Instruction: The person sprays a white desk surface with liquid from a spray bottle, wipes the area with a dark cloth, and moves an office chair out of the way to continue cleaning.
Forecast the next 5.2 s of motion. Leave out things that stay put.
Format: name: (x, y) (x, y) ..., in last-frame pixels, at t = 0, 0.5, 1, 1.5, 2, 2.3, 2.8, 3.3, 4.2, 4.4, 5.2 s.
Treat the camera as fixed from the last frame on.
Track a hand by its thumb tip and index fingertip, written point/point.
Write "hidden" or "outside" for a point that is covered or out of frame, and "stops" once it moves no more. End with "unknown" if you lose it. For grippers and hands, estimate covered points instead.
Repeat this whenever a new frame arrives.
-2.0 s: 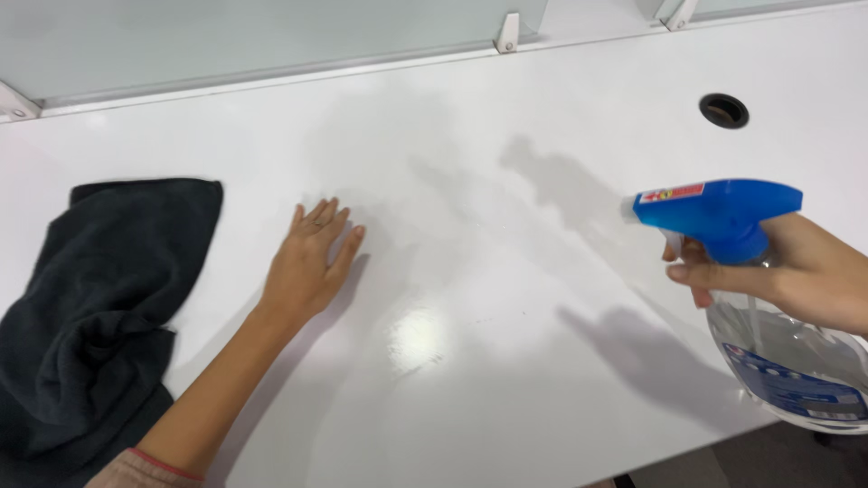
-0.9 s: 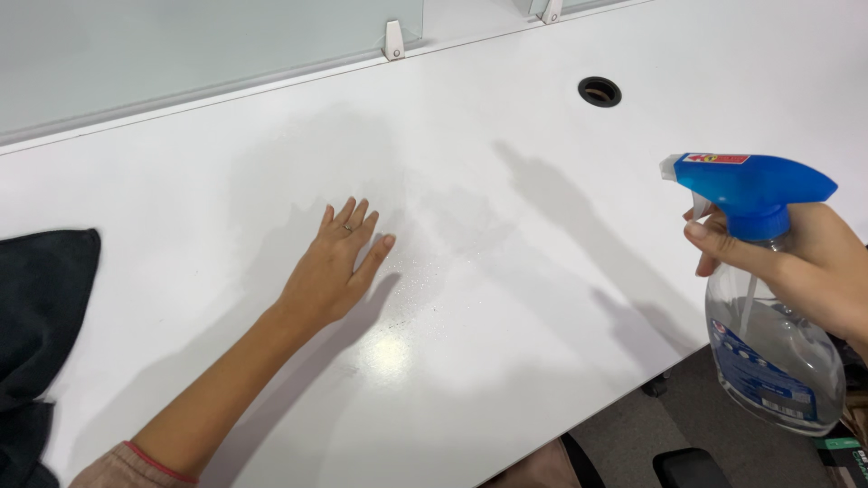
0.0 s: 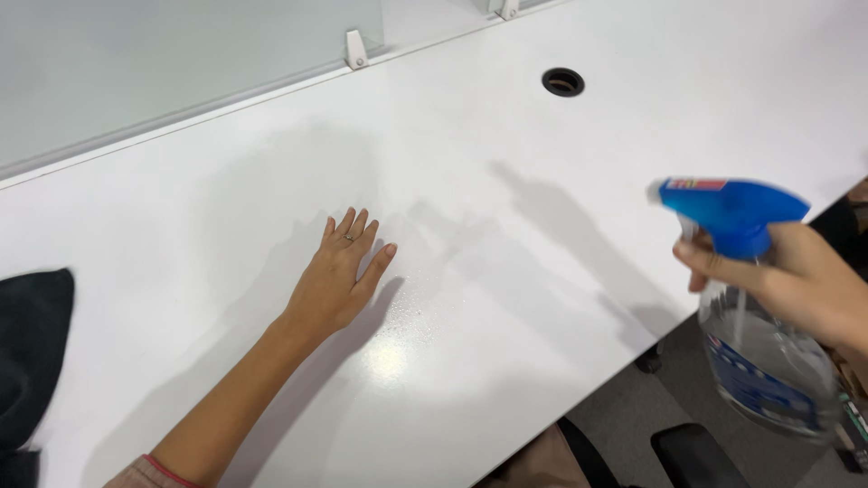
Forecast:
clear spray bottle with blue trigger head: (753, 305) (708, 340) (148, 396) outside outside hidden outside outside outside stops
dark cleaning cloth: (27, 366) (27, 366) (27, 366) (27, 366) (27, 366) (27, 366) (27, 366) (27, 366) outside outside (98, 292)
left hand: (391, 251)/(372, 226) (400, 290)/(374, 228) (323, 435)/(284, 312) outside/(88, 469) outside outside outside outside outside outside (25, 385)/outside
right hand: (676, 253)/(689, 258) (626, 296)/(633, 265) (145, 347)/(141, 289) outside outside outside outside outside outside outside (88, 250)/(59, 212)

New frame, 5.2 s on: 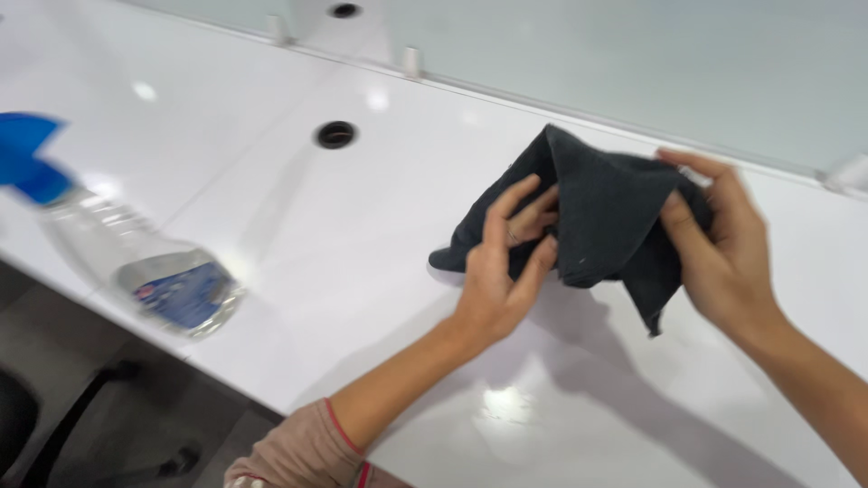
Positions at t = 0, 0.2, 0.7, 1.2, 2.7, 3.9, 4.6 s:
dark cleaning cloth: (590, 217) (747, 239) (859, 343) outside (686, 213) (854, 310) (834, 368)
left hand: (551, 241)/(527, 178) (603, 248)/(587, 188) (767, 326)/(767, 244) outside (609, 137)/(606, 110) (606, 132)/(583, 112) (595, 128)/(573, 114)
right hand: (667, 202)/(657, 166) (860, 177)/outside (859, 396)/outside outside (575, 182)/(596, 152) (752, 220)/(811, 212) (710, 320)/(749, 275)

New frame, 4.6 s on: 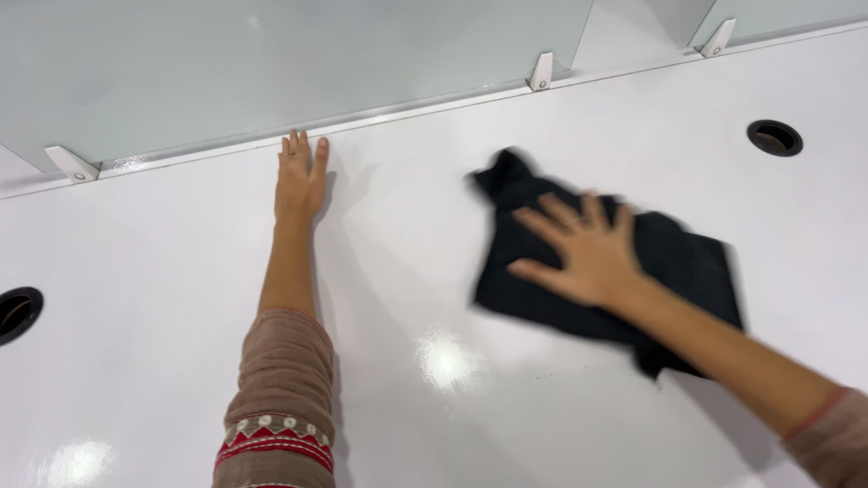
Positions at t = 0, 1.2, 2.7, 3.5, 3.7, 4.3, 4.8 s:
dark cleaning cloth: (610, 271) (488, 464) (453, 321) (182, 284) (181, 284) (181, 282) (295, 206)
left hand: (324, 144)/(299, 135) (370, 249)/(357, 215) (479, 337)/(475, 294) (204, 259)/(164, 253) (203, 258)/(164, 251) (207, 255)/(163, 246) (332, 178)/(289, 163)
right hand: (517, 274)/(523, 214) outside (637, 347)/(636, 267) (648, 349)/(633, 268) stops

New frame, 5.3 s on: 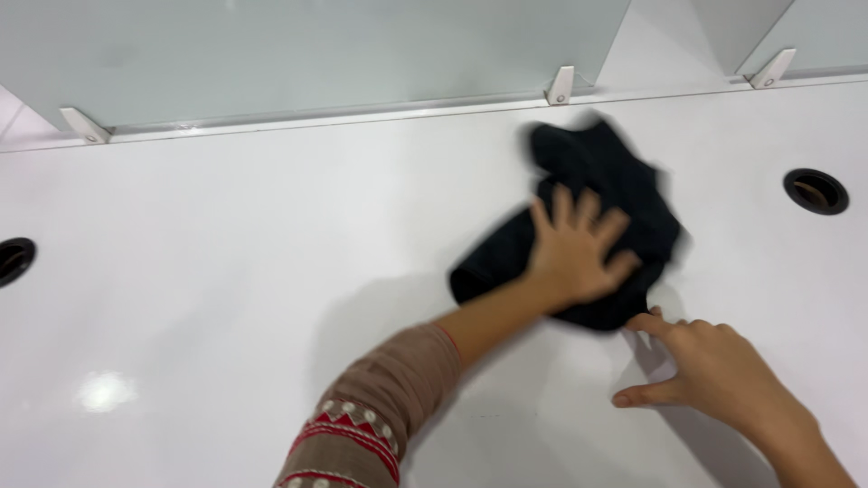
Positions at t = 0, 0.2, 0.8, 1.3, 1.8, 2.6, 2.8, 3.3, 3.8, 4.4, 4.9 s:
dark cleaning cloth: (583, 230) (617, 270) (546, 269) (550, 189) (540, 216) outside outside (370, 467) (457, 439) (218, 316) (238, 307)
left hand: (633, 263)/(618, 211) (640, 325)/(647, 276) (485, 328)/(469, 255) (504, 266)/(486, 211) (463, 274)/(481, 250) (529, 487)/(567, 470) (431, 463)/(468, 434) outside/(329, 416) outside/(560, 460) (292, 291)/(277, 273) (310, 278)/(294, 267)
right hand: (622, 408)/(639, 331) (644, 405)/(647, 357) (536, 280)/(555, 212) (527, 198)/(548, 129) (507, 229)/(523, 167) outside/(725, 435) outside/(654, 447) outside outside/(609, 411) outside/(672, 417) outside/(676, 433)

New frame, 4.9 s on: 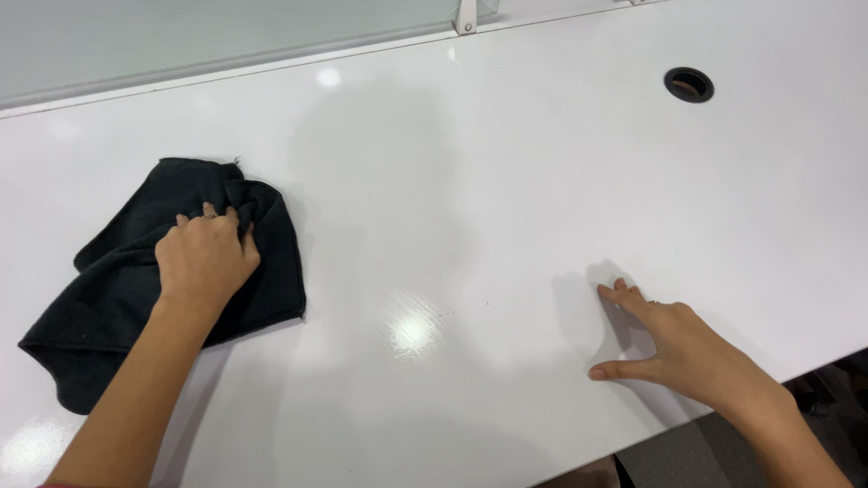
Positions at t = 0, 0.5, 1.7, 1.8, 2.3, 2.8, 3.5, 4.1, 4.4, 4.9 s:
clear spray bottle with blue trigger head: hidden hidden hidden hidden hidden outside outside outside (368, 182) outside
dark cleaning cloth: (174, 274) (213, 260) (252, 279) (247, 281) (254, 275) (297, 255) (335, 245) (317, 262) (284, 270) (284, 270)
left hand: (248, 233)/(227, 225) (281, 226)/(266, 207) (365, 238)/(356, 216) (366, 242)/(357, 218) (366, 237)/(357, 217) (357, 265)/(366, 217) outside outside (426, 249)/(369, 211) (857, 253)/(797, 198)
right hand: (584, 380)/(607, 296) (640, 365)/(636, 286) (712, 306)/(705, 232) (724, 303)/(710, 230) (718, 300)/(721, 245) (581, 312)/(507, 256) (329, 415)/(229, 371) (361, 364)/(275, 275) (529, 190)/(479, 37) outside/(851, 33)

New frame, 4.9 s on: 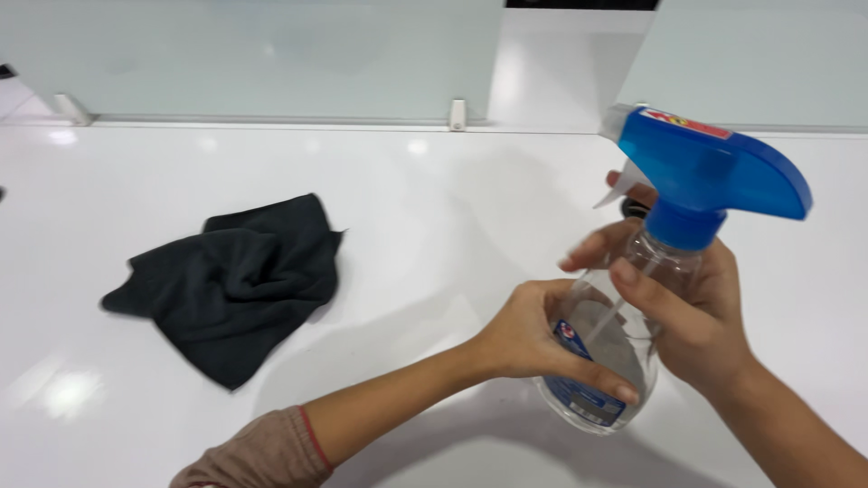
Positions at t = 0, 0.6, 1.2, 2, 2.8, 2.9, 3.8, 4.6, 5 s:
clear spray bottle with blue trigger head: (644, 278) (819, 319) (780, 231) (843, 341) outside outside (499, 197) (412, 183) (412, 183)
dark cleaning cloth: (233, 285) (233, 285) (233, 285) (233, 285) (233, 285) (233, 285) (233, 285) (248, 280) (330, 295)
left hand: (615, 393)/(617, 331) (565, 233)/(549, 198) (563, 222)/(549, 190) (562, 221)/(549, 189) (594, 280)/(589, 244) (596, 299)/(594, 260) (499, 319)/(447, 212) (273, 248)/(223, 216) (301, 260)/(294, 239)
right hand: (618, 269)/(613, 188) (734, 254)/(736, 233) (717, 188)/(709, 182) (756, 283)/(748, 279) outside outside (462, 156)/(472, 117) (399, 194)/(447, 108) (385, 307)/(395, 207)

